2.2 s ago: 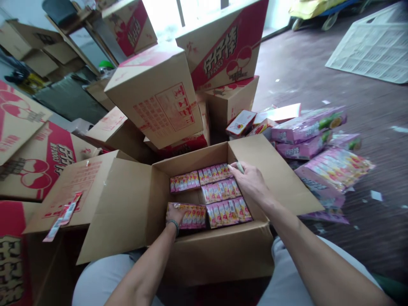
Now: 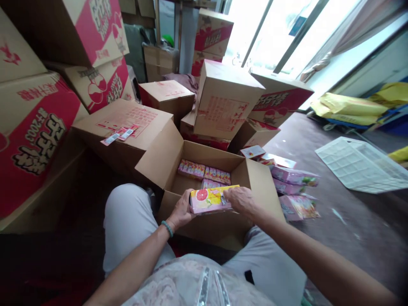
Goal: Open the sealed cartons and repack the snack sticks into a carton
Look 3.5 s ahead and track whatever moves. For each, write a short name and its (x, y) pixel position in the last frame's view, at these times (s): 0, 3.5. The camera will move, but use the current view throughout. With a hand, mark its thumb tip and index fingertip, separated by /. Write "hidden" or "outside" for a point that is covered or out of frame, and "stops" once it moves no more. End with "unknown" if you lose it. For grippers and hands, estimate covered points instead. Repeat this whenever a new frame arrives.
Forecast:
pink and yellow snack pack: (214, 200) (303, 188)
pink and yellow snack pack: (214, 184) (222, 206)
left hand: (198, 212)/(195, 193) (209, 216)/(202, 194)
right hand: (231, 196)/(229, 198) (217, 205)/(216, 208)

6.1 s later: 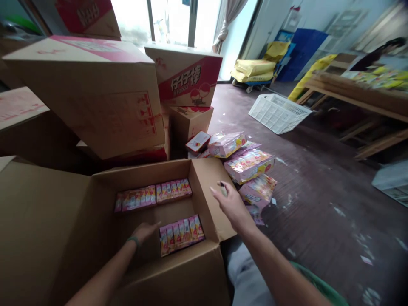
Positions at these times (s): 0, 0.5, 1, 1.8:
pink and yellow snack pack: (182, 235) (182, 228) (185, 234) outside
left hand: (161, 221)/(152, 235) (175, 215)/(173, 228) (174, 233)/(170, 227) outside

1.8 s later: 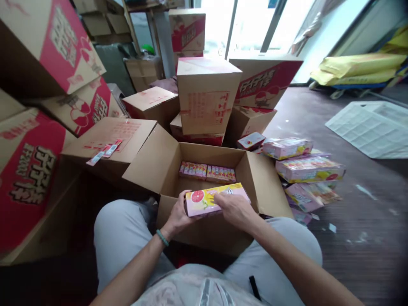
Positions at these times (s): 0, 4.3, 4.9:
pink and yellow snack pack: (217, 199) (275, 162) (275, 162)
pink and yellow snack pack: (193, 170) (194, 168) (194, 184)
left hand: (201, 218)/(191, 194) (194, 175)/(196, 164) (193, 185)/(193, 180)
right hand: (222, 203)/(219, 205) (257, 163)/(262, 165) (263, 159)/(266, 161)

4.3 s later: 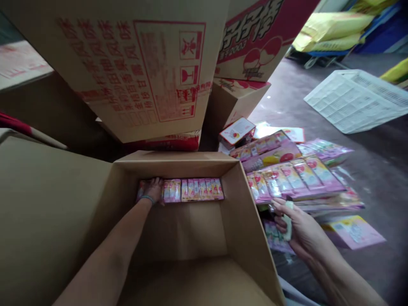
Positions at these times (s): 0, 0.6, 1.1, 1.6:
pink and yellow snack pack: (159, 190) (162, 220) (163, 230) outside
small pale-handled box cutter: (286, 218) (300, 215) (306, 211) hidden
left hand: (160, 205)/(162, 182) (159, 227)/(160, 212) (145, 245)/(147, 230) outside
right hand: (271, 206)/(275, 201) (287, 201)/(285, 196) (292, 207)/(287, 199) unknown

